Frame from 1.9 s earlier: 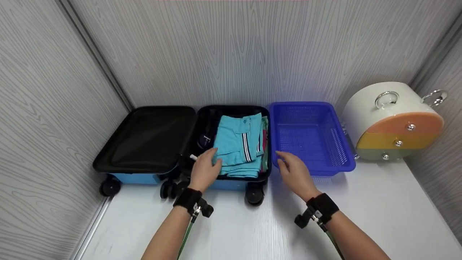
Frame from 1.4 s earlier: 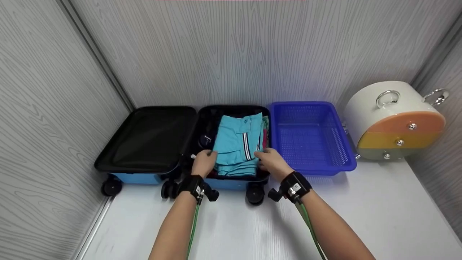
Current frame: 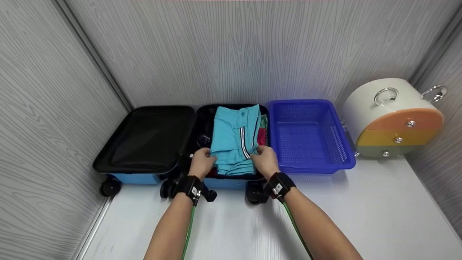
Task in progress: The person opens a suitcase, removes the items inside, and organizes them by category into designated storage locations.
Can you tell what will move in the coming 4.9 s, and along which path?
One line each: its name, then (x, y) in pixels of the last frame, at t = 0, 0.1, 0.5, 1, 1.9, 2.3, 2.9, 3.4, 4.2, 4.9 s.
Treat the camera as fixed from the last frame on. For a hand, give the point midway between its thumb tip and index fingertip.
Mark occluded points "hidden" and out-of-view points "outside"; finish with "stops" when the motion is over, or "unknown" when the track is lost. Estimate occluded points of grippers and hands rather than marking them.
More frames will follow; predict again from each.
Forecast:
turquoise folded shorts: (235, 139) (237, 137) (260, 125) (294, 126) (301, 134) (306, 136) stops
red folded shirt: (262, 136) (262, 136) (262, 136) (262, 136) (262, 136) (262, 136) (262, 136) (262, 136) (238, 151) (238, 151)
left hand: (211, 148) (214, 146) (235, 135) (266, 136) (282, 132) (281, 132) (246, 126) (214, 142) (211, 152) (214, 153)
right hand: (250, 152) (253, 150) (277, 141) (312, 139) (316, 143) (328, 137) (297, 130) (261, 146) (251, 158) (248, 153)

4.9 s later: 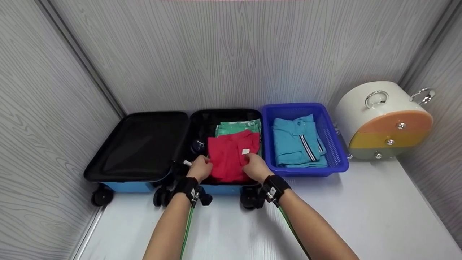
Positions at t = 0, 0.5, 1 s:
left hand: (207, 158) (208, 146) unknown
right hand: (242, 158) (242, 146) unknown

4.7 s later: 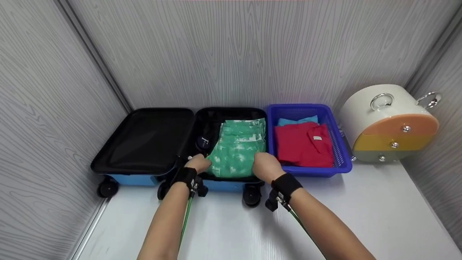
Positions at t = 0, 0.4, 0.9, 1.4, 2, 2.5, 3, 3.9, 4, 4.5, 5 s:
green and white patterned shorts: (238, 149) (239, 148) (239, 147) (236, 142) (231, 146) (230, 147) (229, 149) (229, 145) (228, 142) (249, 125) (283, 124)
left hand: (205, 159) (210, 164) (211, 156) (204, 142) (197, 142) (196, 144) (193, 144) (198, 138) (197, 134) (220, 125) (252, 131)
right hand: (252, 161) (247, 166) (247, 158) (248, 154) (242, 157) (245, 158) (242, 155) (245, 144) (246, 141) (269, 128) (303, 129)

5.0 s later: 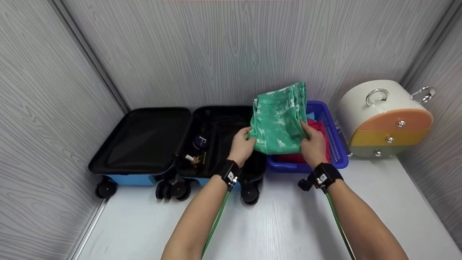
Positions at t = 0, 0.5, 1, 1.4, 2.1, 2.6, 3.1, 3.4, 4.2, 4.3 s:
green and white patterned shorts: (279, 121) (299, 127) (301, 133) stops
left hand: (249, 128) (271, 135) (276, 143) (272, 147) (279, 151) (275, 152) (258, 153) (251, 156) (246, 172) unknown
right hand: (300, 126) (320, 131) (325, 133) (322, 137) (318, 147) (319, 147) (325, 143) (338, 130) (372, 93) unknown

